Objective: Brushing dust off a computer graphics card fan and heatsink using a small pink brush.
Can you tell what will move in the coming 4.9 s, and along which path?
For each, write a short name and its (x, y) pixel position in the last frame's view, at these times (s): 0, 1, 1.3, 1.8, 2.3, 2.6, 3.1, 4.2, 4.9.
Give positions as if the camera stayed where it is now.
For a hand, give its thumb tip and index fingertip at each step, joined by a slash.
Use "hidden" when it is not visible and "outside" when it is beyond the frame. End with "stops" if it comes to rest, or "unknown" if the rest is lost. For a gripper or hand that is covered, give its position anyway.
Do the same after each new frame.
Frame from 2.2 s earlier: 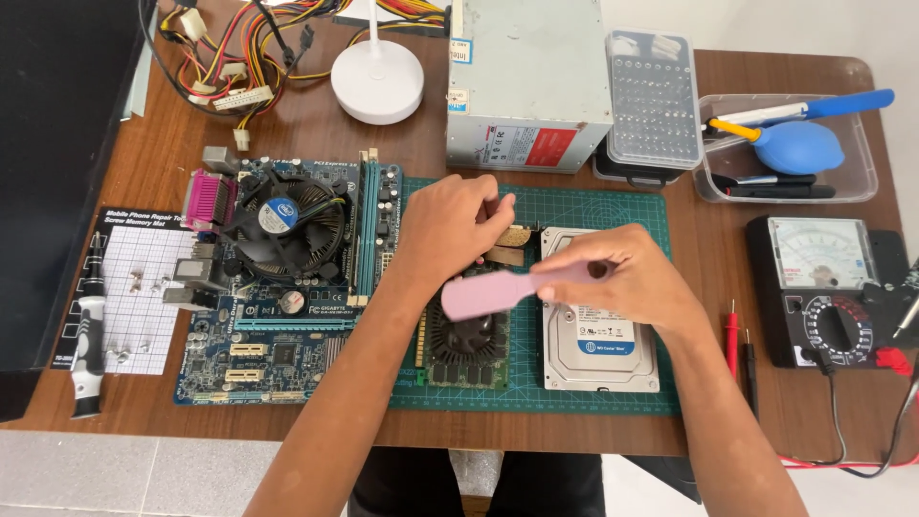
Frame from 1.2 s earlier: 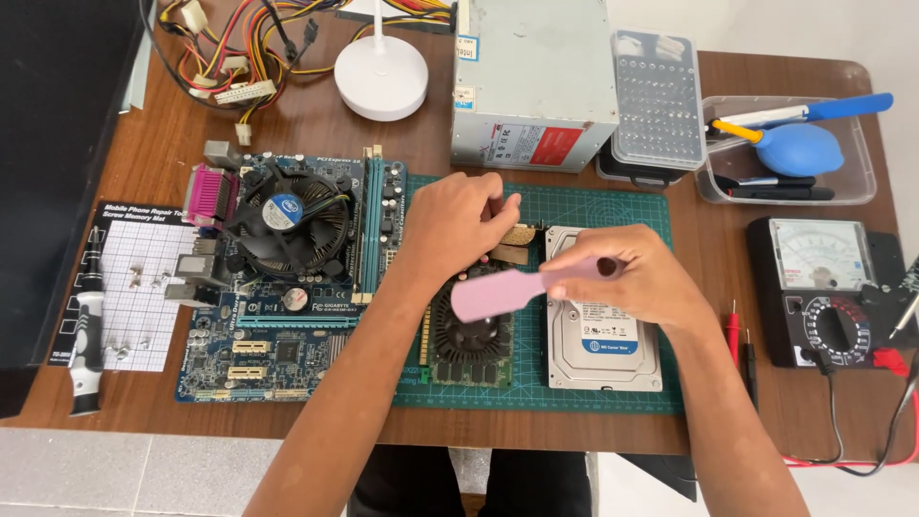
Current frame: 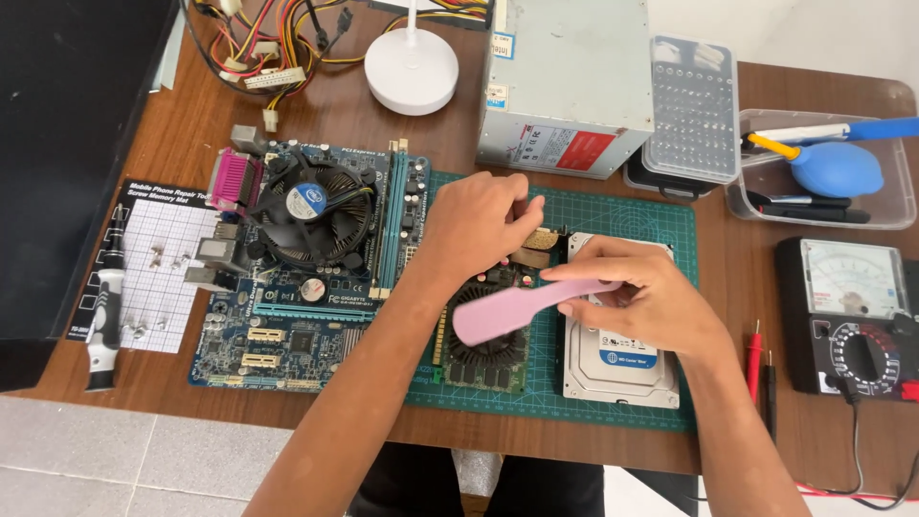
small pink brush: (531, 300) (526, 300) (532, 309) (525, 305) (531, 292) (539, 289) (557, 272) (562, 292) (556, 275)
right hand: (561, 308)/(544, 275) (565, 301)/(544, 278) (568, 305)/(544, 287) (562, 301)/(537, 280) (568, 283)/(546, 274) (574, 277)/(555, 265) (588, 256)/(579, 254) (592, 263)/(584, 269) (591, 254)/(582, 255)

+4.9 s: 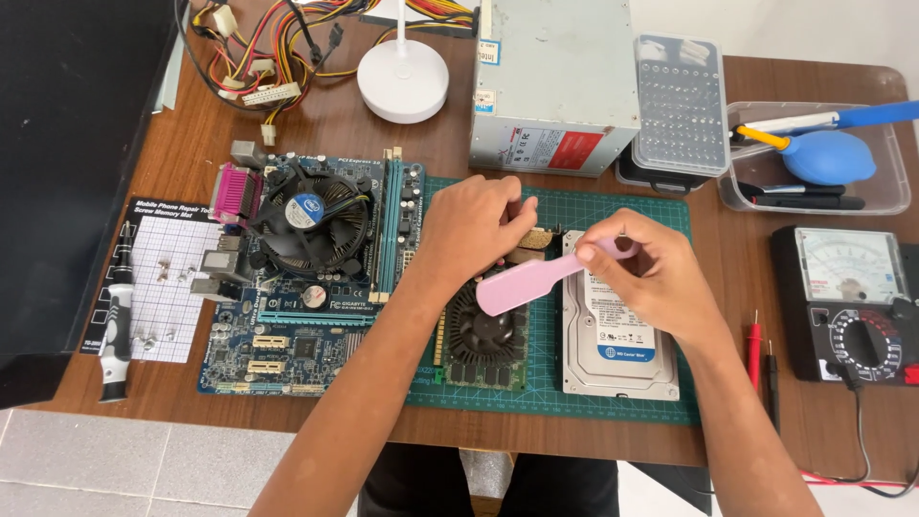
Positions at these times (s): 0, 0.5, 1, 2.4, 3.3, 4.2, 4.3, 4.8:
small pink brush: (550, 273) (533, 291) (534, 296) (540, 293) (535, 300) (538, 308) (536, 292) (544, 316)
right hand: (584, 251)/(575, 253) (566, 279)/(549, 256) (561, 300)/(544, 275) (562, 298)/(549, 285) (562, 303)/(544, 280) (564, 312)/(545, 289) (563, 297)/(547, 277) (567, 293)/(559, 299)

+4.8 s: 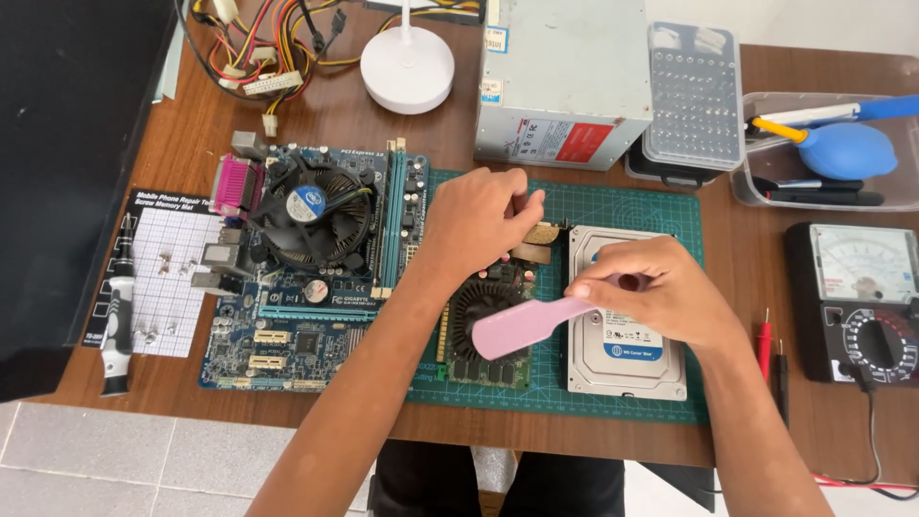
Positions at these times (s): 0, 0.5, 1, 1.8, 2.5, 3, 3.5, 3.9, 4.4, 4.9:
small pink brush: (550, 313) (557, 305) (551, 293) (539, 292) (542, 316) (544, 308) (546, 297) (551, 286) (557, 290) (559, 306)
right hand: (574, 290)/(566, 296) (595, 277)/(591, 260) (598, 261)/(588, 255) (565, 292)/(544, 276) (567, 317)/(546, 297) (565, 316)/(547, 290) (573, 299)/(556, 282) (577, 295)/(564, 278) (587, 272)/(580, 280) (583, 289)/(581, 287)

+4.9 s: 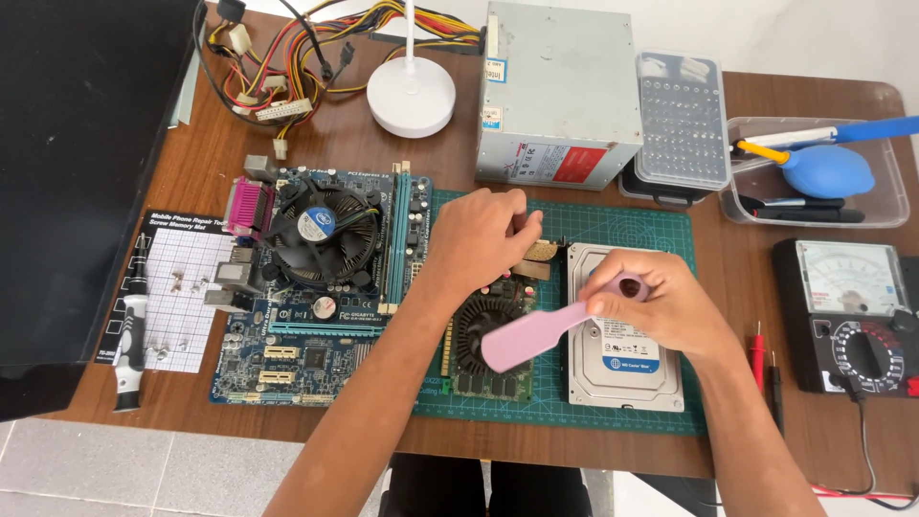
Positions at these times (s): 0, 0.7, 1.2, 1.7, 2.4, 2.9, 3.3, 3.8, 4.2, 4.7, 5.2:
small pink brush: (559, 320) (551, 330) (558, 298) (558, 301) (555, 333) (549, 306) (546, 321) (544, 315) (540, 310) (544, 314) (543, 300)
right hand: (581, 304)/(580, 302) (579, 298)/(571, 303) (596, 270)/(591, 271) (588, 276)/(585, 281) (560, 333)/(578, 302) (560, 309)/(556, 290) (553, 327)/(546, 303) (571, 318)/(547, 303) (571, 313)/(545, 299) (572, 317)/(545, 305) (570, 308)/(547, 290)

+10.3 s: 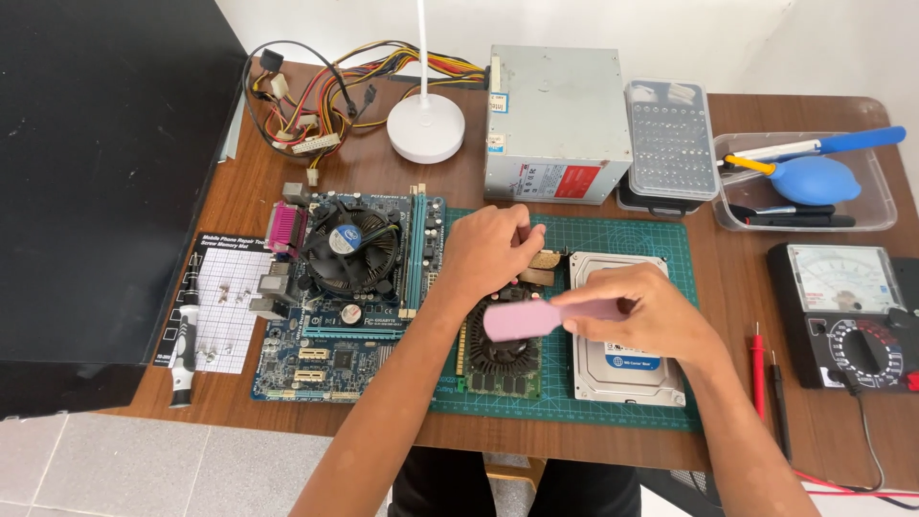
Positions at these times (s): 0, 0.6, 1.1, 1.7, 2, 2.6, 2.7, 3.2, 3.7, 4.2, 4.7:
small pink brush: (554, 314) (558, 303) (560, 310) (565, 307) (571, 330) (558, 328) (554, 308) (545, 314) (539, 315) stops
left hand: (541, 229)/(521, 246) (541, 232)/(519, 245) (539, 229)/(519, 246) (541, 228)/(520, 245) (540, 229)/(520, 246) (539, 230)/(520, 246) (540, 232)/(519, 245) (541, 233)/(518, 244) (540, 223)/(520, 242) (530, 206)/(515, 234) (527, 209)/(514, 235)
right hand: (567, 326)/(550, 305) (568, 301)/(565, 301) (562, 295)/(580, 311) (569, 285)/(598, 314) (570, 296)/(605, 320) (560, 332)/(560, 298) (559, 315)/(560, 289) (560, 330)/(549, 312) (558, 325)/(539, 308) stops

